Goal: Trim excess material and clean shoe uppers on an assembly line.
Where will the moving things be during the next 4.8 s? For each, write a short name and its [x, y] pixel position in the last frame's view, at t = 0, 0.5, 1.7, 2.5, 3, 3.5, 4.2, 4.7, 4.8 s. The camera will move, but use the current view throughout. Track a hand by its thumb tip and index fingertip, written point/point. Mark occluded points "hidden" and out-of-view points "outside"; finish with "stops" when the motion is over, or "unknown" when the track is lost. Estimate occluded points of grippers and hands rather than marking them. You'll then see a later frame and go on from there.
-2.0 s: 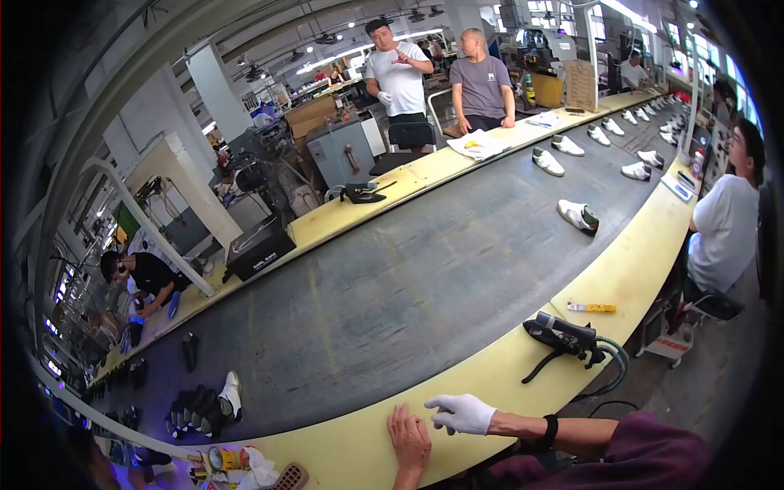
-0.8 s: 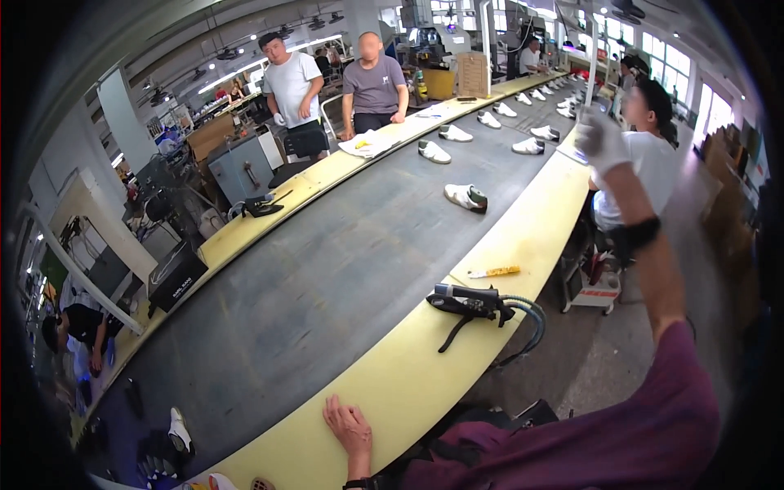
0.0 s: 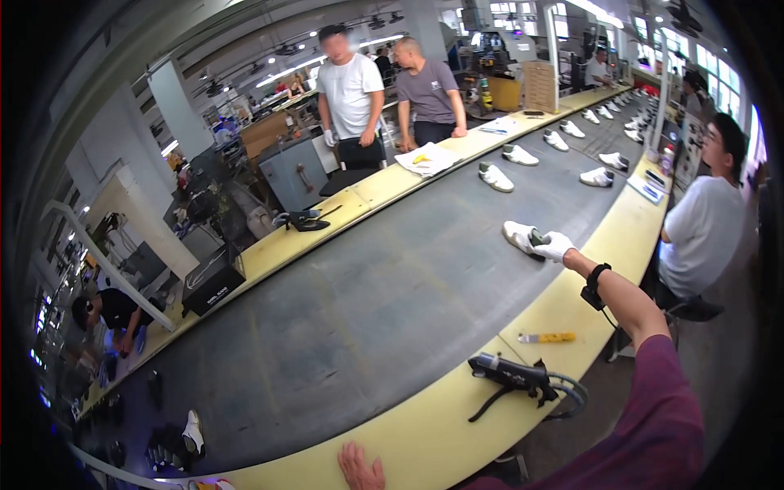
white velcro sneaker with dark heel: [524, 239] [512, 246] [398, 433] [421, 447] [417, 454] [409, 454] [409, 452] [397, 464] [395, 465]
black steam iron with hoses: [508, 374] [508, 374] [508, 374] [497, 384] [454, 456] [459, 448] [453, 445] stops
left hand: [375, 460]/[357, 446] [379, 472]/[359, 456] [370, 471]/[326, 452] [411, 479]/[393, 464] [401, 481]/[392, 468] [407, 487]/[392, 471] [404, 486]/[393, 471] outside/[362, 478] outside/[360, 479]
right hand: [530, 248]/[541, 249] [507, 261]/[517, 254] [417, 431]/[419, 437] [474, 395]/[486, 376] [439, 474]/[448, 458] [440, 467]/[457, 450] [429, 465]/[443, 449] [424, 471]/[434, 451] [425, 468]/[435, 448]

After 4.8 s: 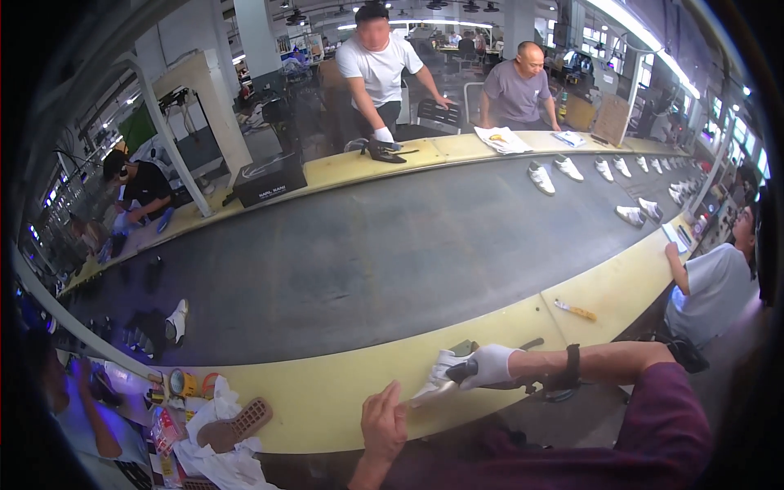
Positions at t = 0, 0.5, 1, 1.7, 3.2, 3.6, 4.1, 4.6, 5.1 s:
white velcro sneaker with dark heel: [439, 376] [451, 370] [467, 355] [440, 372] [443, 355] [439, 362] [425, 362] [431, 381] [424, 359]
black steam iron with hoses: [485, 371] [486, 371] [553, 318] stops
left hand: [403, 404]/[397, 387] [417, 405]/[412, 388] [444, 396]/[440, 372] [416, 399]/[429, 378] [424, 391]/[427, 363] [426, 399]/[431, 367] [425, 395]/[417, 349] [418, 389]/[423, 370] [397, 378]/[355, 356]
right hand: [460, 389]/[467, 376] [462, 387]/[458, 372] [531, 314]/[540, 313] [434, 386]/[427, 373] [430, 359]/[429, 355] [448, 374]/[443, 371] [454, 374]/[439, 366] [441, 363]/[438, 345] [446, 364]/[425, 352]

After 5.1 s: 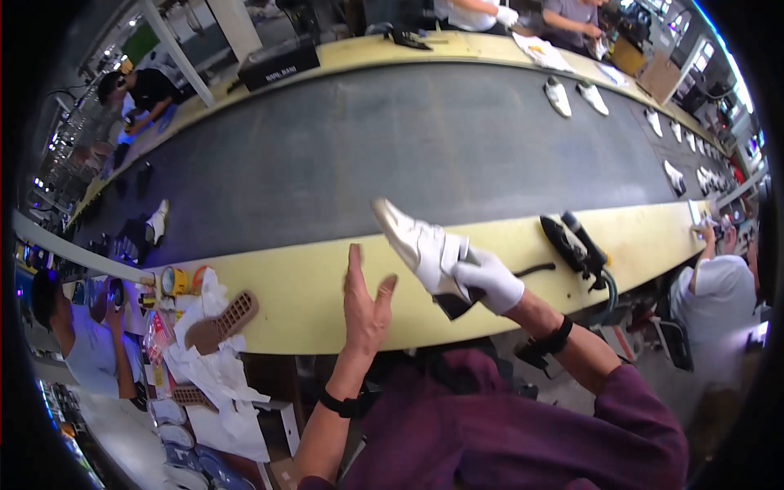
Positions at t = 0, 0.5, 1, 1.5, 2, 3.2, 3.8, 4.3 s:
white velcro sneaker with dark heel: [425, 255] [440, 255] [426, 277] [352, 278] [235, 228] [231, 206] stops
left hand: [393, 277]/[349, 246] [417, 280]/[416, 258] [408, 303]/[403, 294] [325, 281]/[336, 275] [239, 228]/[230, 228] [419, 308]/[410, 285] stops
right hand: [451, 269]/[429, 252] [434, 298]/[423, 270] [404, 339]/[412, 297] [424, 332]/[421, 314] [454, 330]/[454, 321] [477, 303]/[475, 300] [473, 307]/[473, 303] [469, 302]/[470, 298]

